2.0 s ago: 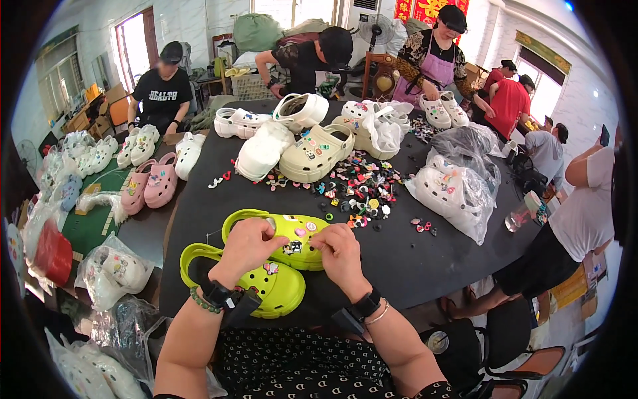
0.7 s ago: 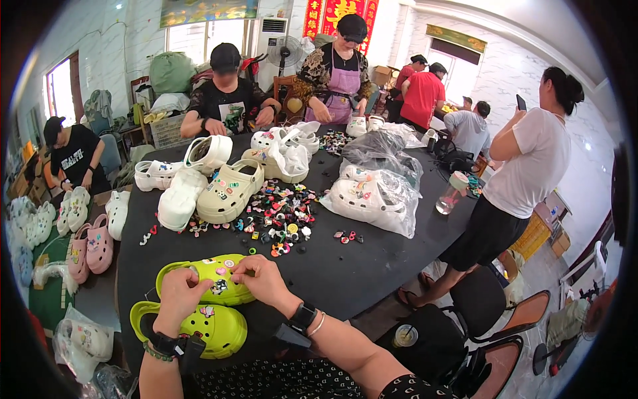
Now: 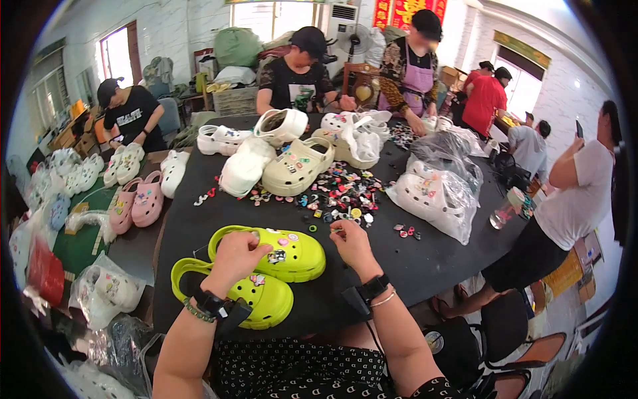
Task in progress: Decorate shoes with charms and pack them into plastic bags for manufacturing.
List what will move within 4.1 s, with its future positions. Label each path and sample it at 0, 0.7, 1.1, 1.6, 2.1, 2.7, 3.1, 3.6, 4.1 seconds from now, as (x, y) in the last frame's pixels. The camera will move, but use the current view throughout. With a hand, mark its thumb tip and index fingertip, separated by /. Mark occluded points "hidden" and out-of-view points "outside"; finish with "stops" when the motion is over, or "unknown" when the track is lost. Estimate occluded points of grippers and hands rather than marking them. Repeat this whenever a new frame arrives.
black and white cartoon charm: (276, 257) (271, 258) (298, 243) (328, 231) hidden hidden hidden hidden hidden
round pink charm: (293, 237) (293, 237) (293, 237) (293, 237) (292, 240) (291, 236) (301, 224) hidden hidden
left hand: (268, 249)/(247, 254) (267, 251)/(248, 256) (267, 250)/(248, 255) (267, 251)/(246, 257) (269, 255)/(249, 259) (261, 253)/(245, 255) (260, 254)/(245, 256) (247, 253)/(243, 249) (214, 281)/(228, 258)
right hand: (328, 233)/(331, 226) (277, 261)/(279, 249) (284, 241)/(283, 239) (322, 233)/(325, 223) (286, 249)/(292, 233) (285, 231)/(285, 232) (294, 216)/(296, 222) (320, 239)/(322, 225) (337, 260)/(337, 251)

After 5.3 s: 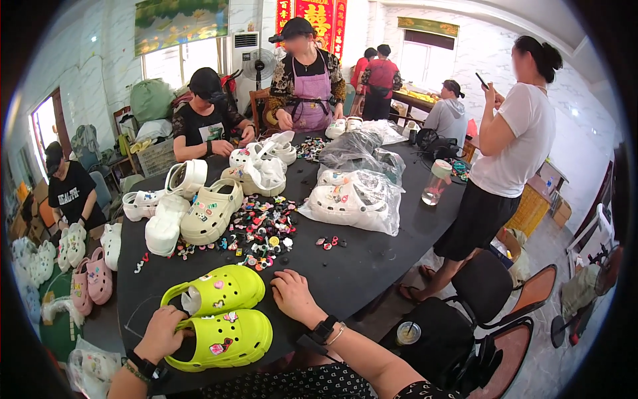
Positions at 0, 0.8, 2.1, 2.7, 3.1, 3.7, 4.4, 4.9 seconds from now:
lime green clog: (216, 291) (100, 290) stops
lime green clog: (219, 339) (122, 326) (75, 344) stops
white clog with charms: (87, 383) (87, 383) (88, 382) hidden hidden (193, 349) (183, 355) (188, 343)
white clog with charms: (100, 364) (100, 364) (100, 365) hidden hidden (168, 310) (169, 314) (176, 300)
clear plastic bag: (94, 370) (94, 370) (98, 372) hidden hidden (191, 329) (187, 333) (189, 322)
left hand: (187, 335)/(184, 320) (117, 330)/(108, 326) (106, 384)/(89, 370) unknown
right hand: (275, 290)/(273, 282) (289, 284)/(285, 279) (279, 288)/(275, 283) (275, 291)/(273, 283) (276, 289)/(275, 283) (269, 298)/(268, 292) (235, 328)/(253, 325) (259, 369)/(267, 373)

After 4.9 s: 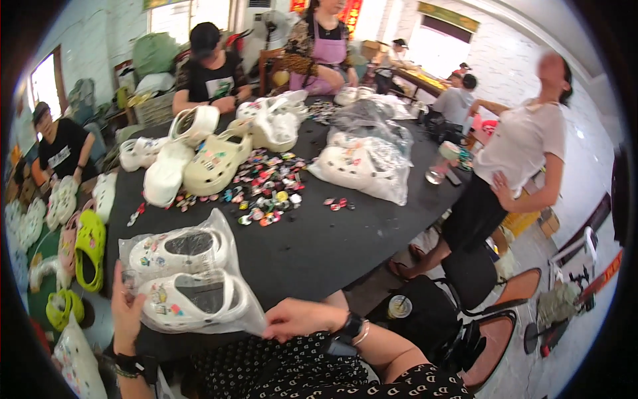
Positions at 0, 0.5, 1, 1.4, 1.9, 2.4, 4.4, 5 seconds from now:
white clog with charms: (191, 302) (187, 292) (190, 298) (196, 296) (196, 298) (189, 296) (258, 320) (256, 244)
white clog with charms: (179, 252) (185, 247) (184, 250) (181, 249) (184, 253) (181, 254) (207, 274) (250, 212)
clear plastic bag: (189, 278) (192, 270) (190, 274) (191, 276) (191, 280) (190, 278) (214, 304) (103, 301)
left hand: (142, 299)/(125, 268) (214, 332)/(203, 319) (249, 342)/(247, 335) (253, 350)/(254, 344) (246, 365)/(247, 360) (248, 336)/(226, 313) (142, 290)/(148, 287) (57, 328)/(62, 323)
right hand: (264, 333)/(271, 337) (246, 336)/(263, 344) (248, 330)/(270, 341) (248, 286)/(260, 304) (240, 214)/(248, 229) (247, 255)/(264, 268) (269, 298)/(258, 289) (267, 240)/(272, 228)

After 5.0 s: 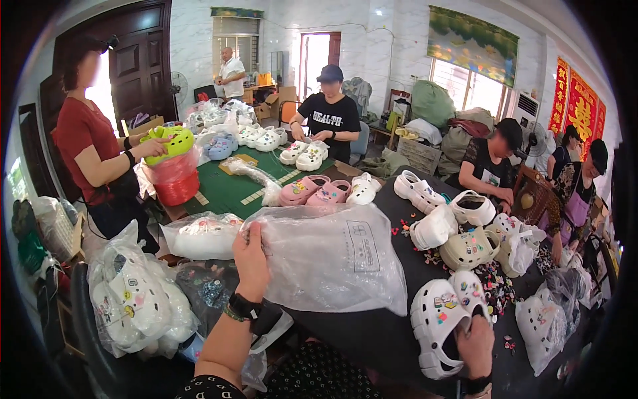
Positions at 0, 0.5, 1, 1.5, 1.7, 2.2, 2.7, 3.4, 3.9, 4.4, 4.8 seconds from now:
white clog with charms: (437, 325) (422, 318) (428, 327) stops
white clog with charms: (472, 304) (463, 316) stops
clear plastic bag: (327, 259) (321, 293) (351, 317) (385, 300) (399, 295) (393, 345) (409, 343) (411, 316) (418, 318) (426, 332) (437, 342)
left hand: (255, 223)/(265, 227) (259, 245)/(273, 238) (308, 310)/(298, 278) (355, 328)/(365, 312) (373, 325)/(387, 309) (369, 337)/(383, 324) (386, 341)/(394, 327) (400, 322)/(400, 297) (401, 316)/(406, 301) (409, 336)/(428, 316) (425, 355)/(440, 328)
right hand: (462, 331)/(473, 326) (395, 357)/(430, 300) (390, 344)/(393, 318) (370, 344)/(376, 318) (377, 353)/(382, 328) (407, 369)/(444, 319) (414, 360)/(423, 339) (392, 360)/(408, 331) (418, 361)/(444, 339) (409, 364)/(431, 331) (416, 358)/(427, 339)

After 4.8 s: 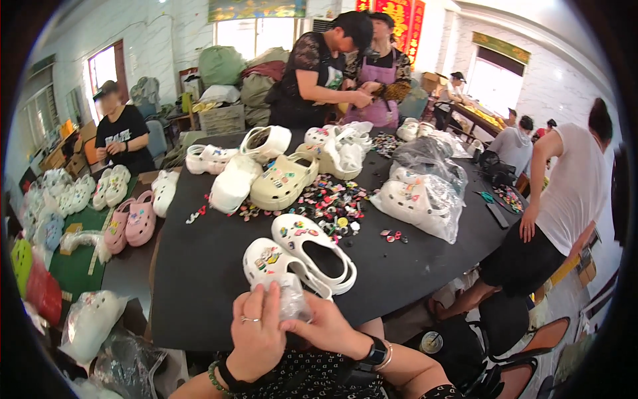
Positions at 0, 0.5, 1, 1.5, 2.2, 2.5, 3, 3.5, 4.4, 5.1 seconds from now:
white clog with charms: (279, 270) (283, 283) (284, 281) (284, 283) (281, 281) (284, 283) (282, 282) (282, 281) (249, 278) (229, 263)
white clog with charms: (313, 251) (313, 251) (313, 251) (313, 251) (313, 251) (313, 251) (313, 251) (309, 243) (297, 284) (258, 303)
clear plastic bag: (285, 299) (297, 269) (293, 274) (286, 275) (288, 277) (285, 282) (278, 284) (215, 261) stops
left hand: (286, 317)/(273, 287) (274, 287)/(253, 258) (277, 287)/(271, 271) (278, 287)/(274, 277) (279, 283)/(276, 272) (282, 290)/(271, 273) (290, 297)/(258, 276) (271, 295)/(249, 273) (225, 278)/(238, 253) (226, 290)/(229, 290)
right hand: (279, 325)/(280, 297) (333, 279)/(321, 253) (318, 285)/(310, 277) (307, 275)/(299, 254) (290, 269)/(283, 250) (292, 284)/(284, 257) (293, 273)/(284, 254) (306, 267)/(298, 251) (272, 324)/(281, 309) (271, 333)/(269, 322)

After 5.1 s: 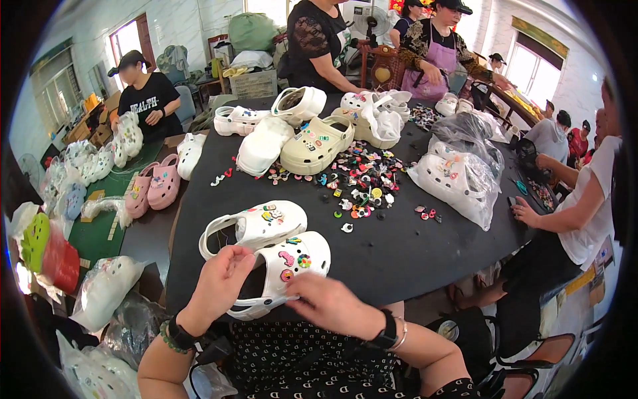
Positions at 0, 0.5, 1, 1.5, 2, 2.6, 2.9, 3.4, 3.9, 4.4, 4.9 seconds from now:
white clog with charms: (282, 273) (283, 272) (271, 276) (270, 277) (271, 275) (268, 272) (236, 271) (245, 268) (236, 267) stops
round green charm: (304, 261) (310, 259) (300, 259) (298, 254) (339, 246) (381, 235) stops
left hand: (249, 258)/(252, 257) (292, 253)/(299, 252) (280, 260)/(282, 245) (276, 260)/(277, 246) (276, 260)/(278, 248) (274, 262)/(271, 261) (238, 266)/(232, 254) (253, 211)/(240, 223) (248, 219)/(228, 227) (244, 221)/(234, 223) (244, 222)/(234, 221)
right hand: (292, 306)/(291, 295) (304, 277)/(312, 245) (293, 276)/(300, 252) (292, 263)/(298, 257) (298, 252)/(298, 248) (338, 259)/(339, 230) (284, 300)/(288, 264) (296, 279)/(295, 260) (275, 236)/(285, 217) (270, 233)/(280, 214) (263, 230)/(278, 211)

